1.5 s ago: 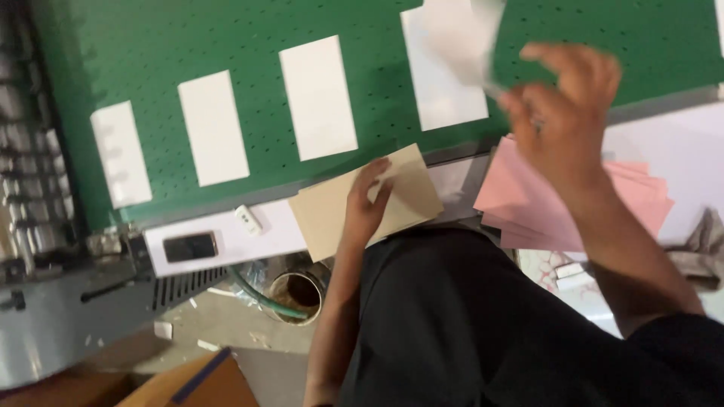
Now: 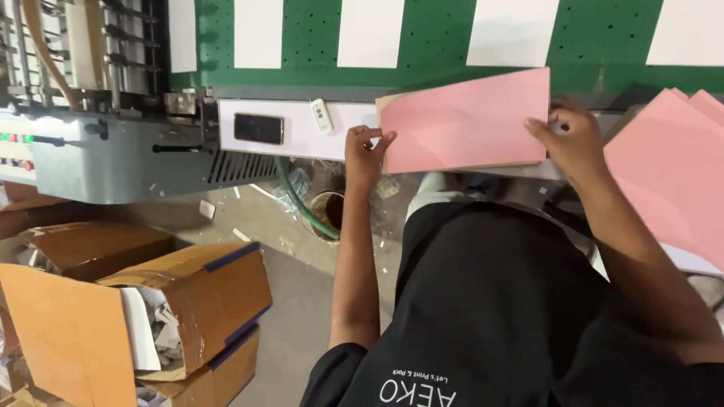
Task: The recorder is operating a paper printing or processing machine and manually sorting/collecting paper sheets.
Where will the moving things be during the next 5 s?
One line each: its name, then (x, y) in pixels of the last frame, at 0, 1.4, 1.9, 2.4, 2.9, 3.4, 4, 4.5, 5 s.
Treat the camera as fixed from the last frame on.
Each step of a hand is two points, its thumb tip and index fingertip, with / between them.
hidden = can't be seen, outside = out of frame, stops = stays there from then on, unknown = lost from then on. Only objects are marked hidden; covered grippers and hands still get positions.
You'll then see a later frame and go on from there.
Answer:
pink sheet with white back: (466, 121) (460, 121) (460, 127) (471, 124) (478, 121) (707, 194) outside stops
pink sheet with white back: (370, 32) (370, 32) (370, 32) (370, 32) (370, 32) (370, 32) (370, 32) (556, 82) (522, 114)
left hand: (394, 135)/(383, 135) (394, 134)/(382, 129) (395, 135)/(382, 133) (402, 134)/(367, 117) (444, 144)/(410, 115) (469, 127)/(439, 92) (465, 130)/(447, 100) (474, 104)/(467, 81) (428, 142)/(427, 143)
right hand: (525, 123)/(535, 132) (522, 126)/(533, 127) (524, 128)/(533, 124) (524, 131)/(570, 90) (516, 128)/(578, 84) outside (587, 107)/(584, 62) (623, 132)/(616, 120) (614, 124)/(609, 107)

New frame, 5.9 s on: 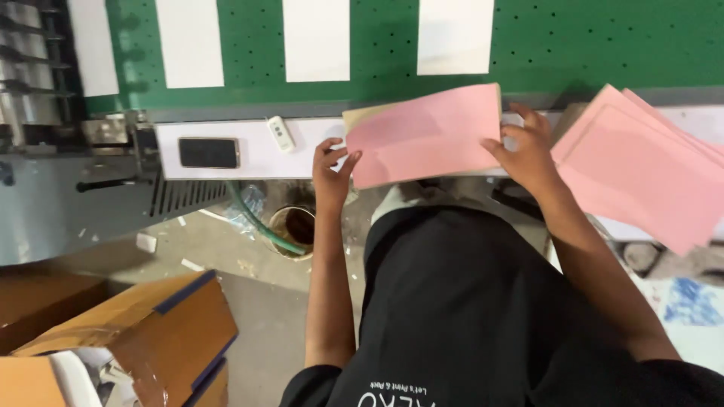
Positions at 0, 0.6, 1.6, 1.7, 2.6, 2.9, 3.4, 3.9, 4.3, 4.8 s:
pink sheet with white back: (424, 136) (431, 135) (434, 135) (439, 131) (462, 122) (489, 138) (649, 155) (661, 155) stops
pink sheet with white back: (317, 37) (317, 37) (317, 37) (317, 37) (317, 37) (317, 37) (317, 37) (317, 37) (504, 51) (446, 102)
left hand: (357, 153)/(348, 151) (365, 155)/(360, 148) (371, 155)/(338, 130) (372, 157)/(326, 135) (395, 158)/(360, 117) (405, 148)/(370, 109) (429, 148)/(413, 114) (412, 170)/(406, 133) (421, 123)/(409, 94) (371, 134)/(361, 139)
right hand: (480, 143)/(490, 135) (488, 149)/(496, 140) (485, 147)/(501, 132) (485, 145)/(519, 105) (499, 127)/(558, 91) (530, 137)/(592, 106) (717, 192)/outside (511, 89)/(507, 63) (559, 99)/(554, 91) (515, 103)/(523, 100)

